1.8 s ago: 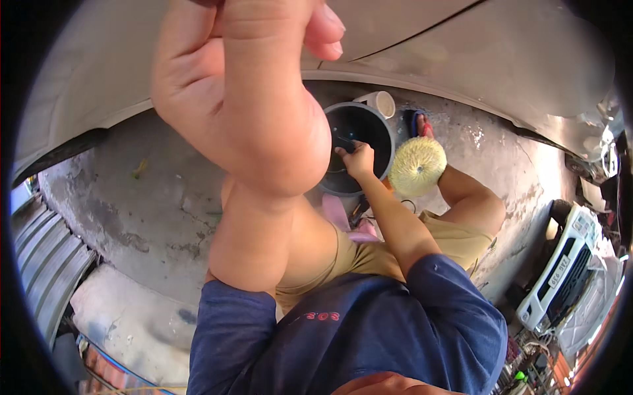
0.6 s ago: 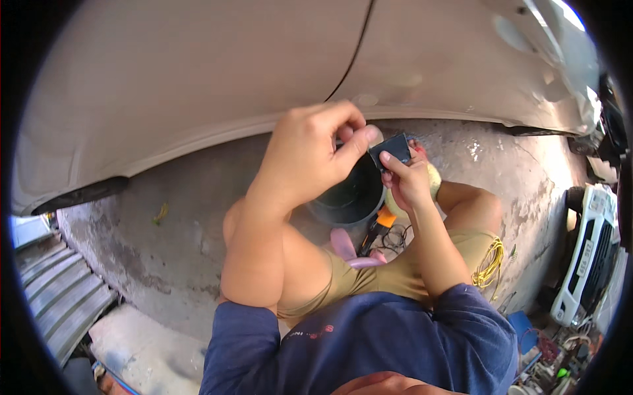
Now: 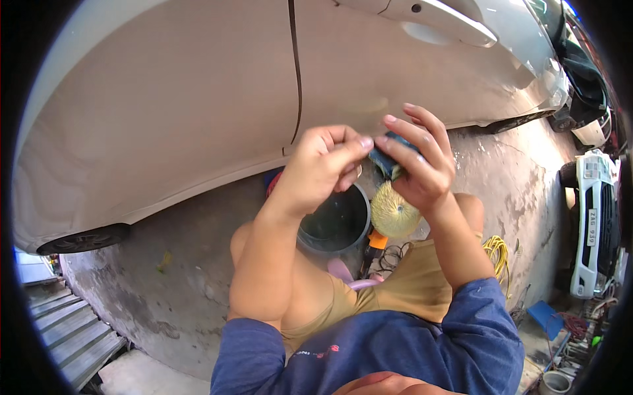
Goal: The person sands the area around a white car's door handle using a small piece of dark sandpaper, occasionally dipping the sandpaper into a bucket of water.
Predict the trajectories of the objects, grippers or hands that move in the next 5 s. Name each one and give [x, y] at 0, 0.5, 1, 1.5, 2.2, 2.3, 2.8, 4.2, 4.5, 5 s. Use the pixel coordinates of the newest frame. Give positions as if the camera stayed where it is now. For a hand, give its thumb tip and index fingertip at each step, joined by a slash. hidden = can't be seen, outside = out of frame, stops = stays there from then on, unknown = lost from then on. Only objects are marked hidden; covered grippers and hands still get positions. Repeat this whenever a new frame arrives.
folded dark sandpaper: [391, 158] [410, 56] [407, 54] [401, 50] [402, 42] [378, 43] [364, 32] [328, 33] [332, 40] [303, 38]
left hand: [370, 139]/[366, 156] outside [360, 12]/[358, 32] [377, 29]/[384, 44] [301, 27]/[346, 45] [291, 30]/[340, 48] [287, 42]/[336, 38] [342, 14]/[329, 19] [351, 16]/[345, 20] [332, 9]/[322, 16]
right hand: [386, 158]/[384, 134] [409, 35]/[416, 23] [403, 35]/[408, 22] [398, 36]/[399, 19] [393, 36]/[403, 18] [385, 32]/[389, 14] [358, 28]/[362, 8] [388, 6]/outside [365, 61]/[366, 50] [348, 42]/[337, 53]

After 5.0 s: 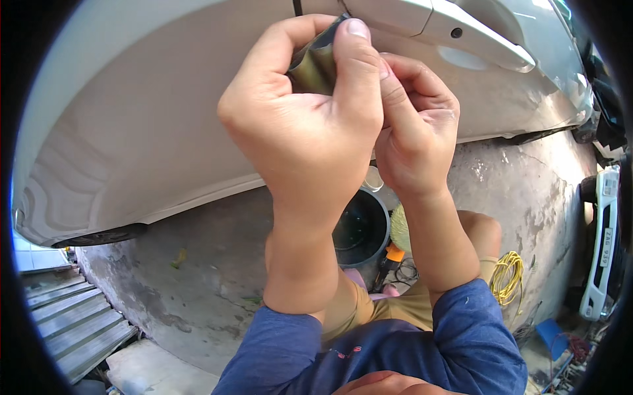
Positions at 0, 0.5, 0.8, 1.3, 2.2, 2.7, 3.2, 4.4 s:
folded dark sandpaper: [320, 61] [315, 60] [313, 53] [309, 55] [311, 53] [293, 33] [300, 44] [327, 59]
left hand: [356, 26]/[343, 34] [346, 36]/[323, 32] [348, 32]/[320, 24] [355, 32]/[321, 29] [351, 28]/[317, 22] [355, 8]/[318, 4] [352, 22]/[319, 15] [366, 38]/[329, 32]
right hand: [375, 67]/[361, 77] [369, 61]/[350, 78] [364, 59]/[348, 86] [364, 61]/[350, 74] [363, 56]/[349, 60] [359, 44]/[343, 56] [365, 48]/[350, 55] [383, 59]/[367, 56]

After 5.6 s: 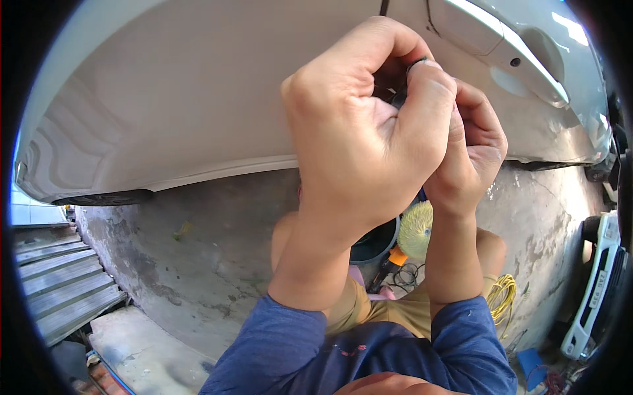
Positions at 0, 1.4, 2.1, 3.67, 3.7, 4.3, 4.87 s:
folded dark sandpaper: [405, 84] [442, 101] [481, 117] [453, 92] [457, 94] [477, 101] [465, 90]
left hand: [426, 66]/[428, 70] [466, 79]/[447, 77] [473, 77]/[463, 77] [455, 54]/[443, 62] [456, 57]/[445, 67] [468, 71]/[461, 80] [442, 58]/[441, 68]
right hand: [436, 97]/[432, 88] [469, 110]/[454, 97] [506, 83]/[485, 77] [491, 69]/[472, 75] [490, 70]/[472, 76] [504, 83]/[486, 88] [486, 72]/[468, 77]

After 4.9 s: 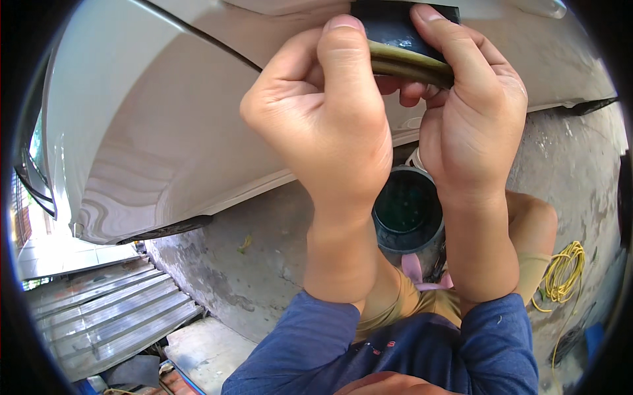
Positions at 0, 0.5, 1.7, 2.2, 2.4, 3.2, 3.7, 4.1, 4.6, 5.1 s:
folded dark sandpaper: [402, 41] [367, 48] [390, 111] [383, 52] [375, 46] [373, 48] [371, 50] [353, 52] [341, 53] [336, 51]
left hand: [336, 25]/[363, 31] [300, 30]/[326, 33] [346, 57]/[356, 87] [322, 31]/[345, 26] [308, 27]/[338, 22] [296, 30]/[343, 24] [296, 32]/[340, 26] [277, 33]/[332, 26] [274, 33]/[330, 36] [274, 36]/[329, 33]
right hand: [416, 4]/[407, 23] [373, 14]/[373, 30] [403, 113]/[381, 79] [391, 51]/[368, 13] [391, 46]/[363, 4] [402, 55]/[348, 3] [405, 64]/[347, 7] [396, 63]/[346, 7] [384, 64]/[338, 7] [390, 63]/[342, 7]

